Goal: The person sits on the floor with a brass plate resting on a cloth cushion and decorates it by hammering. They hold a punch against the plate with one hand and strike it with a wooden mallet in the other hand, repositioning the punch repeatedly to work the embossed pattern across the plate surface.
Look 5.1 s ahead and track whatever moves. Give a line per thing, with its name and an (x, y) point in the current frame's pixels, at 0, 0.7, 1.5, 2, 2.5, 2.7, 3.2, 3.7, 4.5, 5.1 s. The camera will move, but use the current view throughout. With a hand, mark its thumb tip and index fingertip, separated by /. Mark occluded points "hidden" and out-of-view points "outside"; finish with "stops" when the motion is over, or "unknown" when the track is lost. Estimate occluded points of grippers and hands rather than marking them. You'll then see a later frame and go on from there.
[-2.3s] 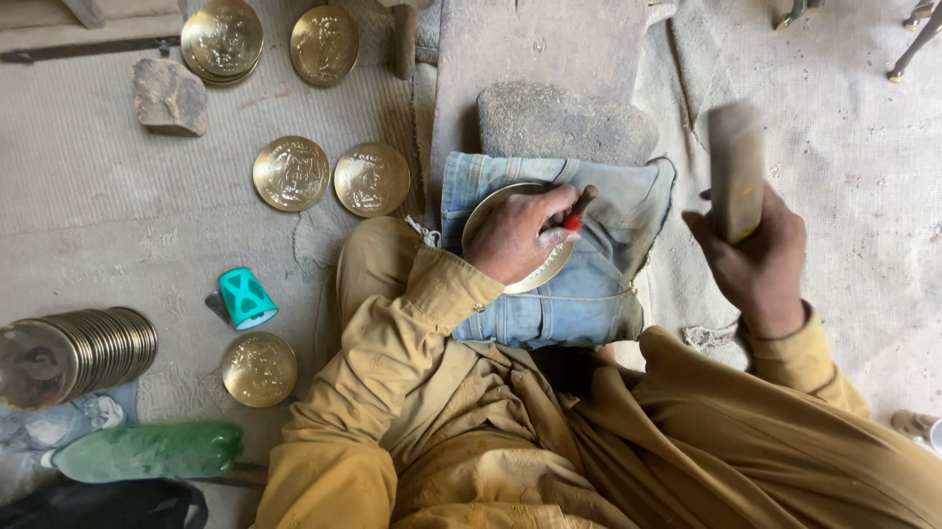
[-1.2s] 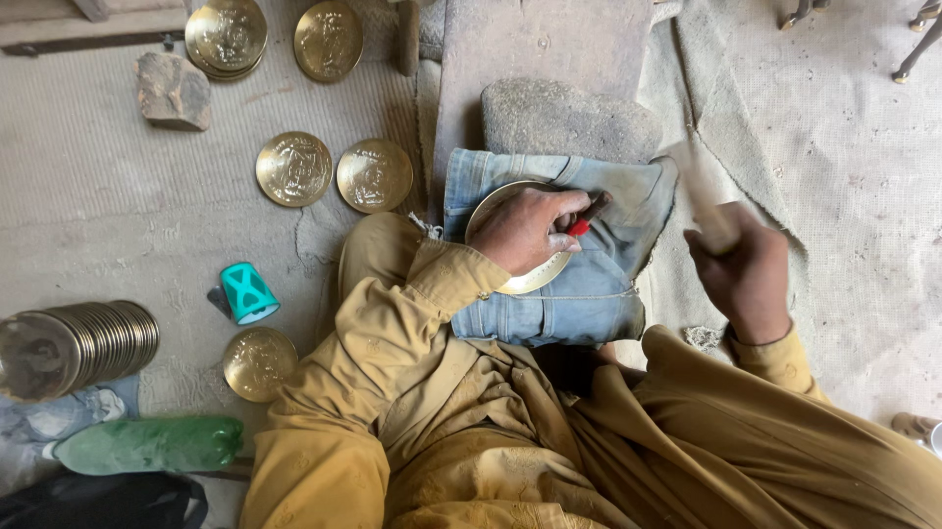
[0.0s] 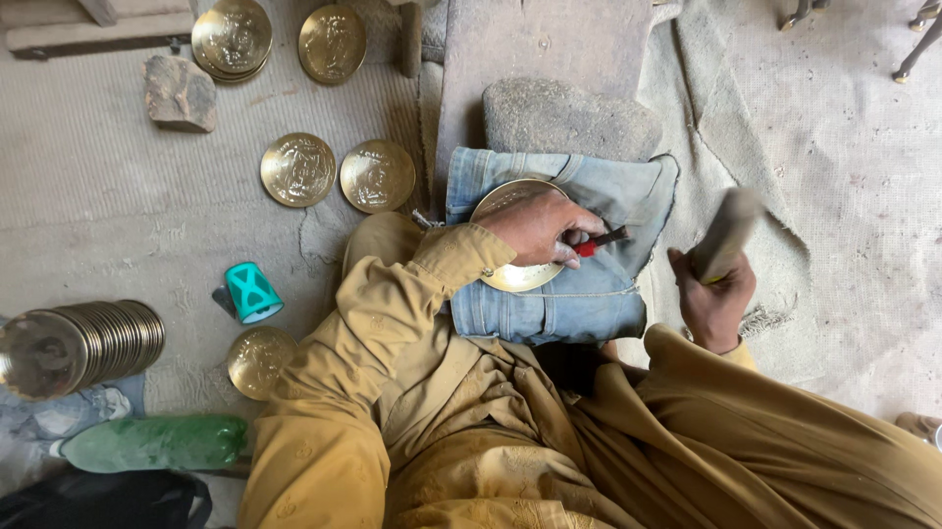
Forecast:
wooden mallet stick: (723, 238) (661, 256) (697, 239) (696, 231) (707, 194) (668, 197) (696, 201) (691, 219) (710, 228) (715, 238)
metal punch with red band: (590, 247) (586, 258) (471, 234) (529, 253) (564, 219) (573, 225) (589, 230) (590, 233) (589, 245) (587, 253)
left hand: (575, 273)/(602, 239) (571, 280)/(600, 246) (474, 246)/(469, 226) (532, 258)/(529, 240) (578, 240)/(561, 200) (582, 246)/(578, 198) (592, 252)/(595, 207) (589, 259)/(597, 216) (584, 272)/(599, 233) (575, 277)/(606, 236)
right hand: (674, 255)/(692, 261) (674, 269)/(678, 267) (662, 259)/(683, 264) (667, 255)/(694, 260) (689, 223)/(720, 218) (704, 210)/(711, 202) (705, 222)/(716, 213) (693, 245)/(706, 241) (675, 255)/(693, 266) (667, 262)/(687, 271)

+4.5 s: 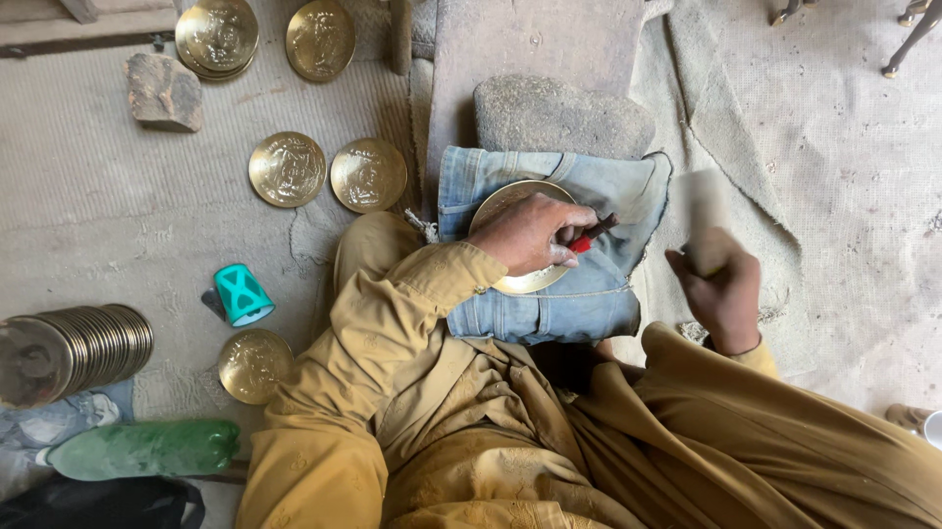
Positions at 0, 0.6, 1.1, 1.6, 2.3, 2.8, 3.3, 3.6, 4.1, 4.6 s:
wooden mallet stick: (704, 225) (708, 235) (655, 247) (694, 249) (645, 260) (711, 260) (736, 181) (645, 155) (592, 146) (588, 166)
metal punch with red band: (583, 242) (581, 251) (576, 256) (574, 261) (569, 265) (567, 266) (497, 222) (503, 222) (504, 209) (503, 211)
left hand: (578, 270)/(593, 230) (570, 275)/(600, 233) (565, 281)/(587, 250) (561, 282)/(587, 250) (553, 285)/(577, 256) (547, 288)/(565, 263) (514, 238)/(500, 213) (515, 231)/(498, 193) (513, 222)/(501, 178) (514, 223)/(503, 188)
right hand: (669, 252)/(686, 263) (661, 259)/(681, 268) (656, 264)/(667, 268) (650, 263)/(678, 287) (651, 288)/(652, 283) (655, 267)/(663, 279) (701, 243)/(720, 209) (696, 211)/(684, 159) (632, 203)/(611, 142) (639, 171)/(602, 133)

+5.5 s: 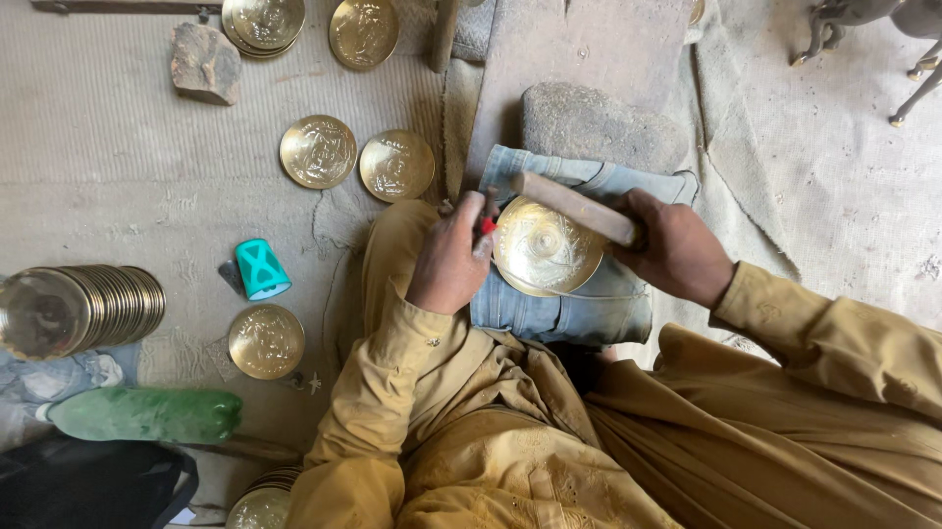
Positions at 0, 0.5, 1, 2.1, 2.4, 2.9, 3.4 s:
wooden mallet stick: (580, 210) (600, 208) (624, 186) (652, 169) (644, 179) (630, 183) (618, 155)
metal punch with red band: (487, 225) (516, 204) (537, 204) (549, 205) (545, 207) (537, 206) (533, 207)
embossed brass plate: (548, 242) (568, 228) (567, 244) stops
left hand: (495, 233)/(484, 211) (518, 209)/(520, 179) (546, 214)/(541, 171) (553, 219)/(556, 183) (554, 221)/(551, 186) (547, 221)/(538, 196) (545, 221)/(529, 200)
right hand: (608, 250)/(609, 214) (624, 251)/(627, 221) (667, 226)/(655, 169) (688, 209)/(664, 165) (685, 207)/(668, 159) (681, 196)/(651, 154) (672, 187)/(645, 140)

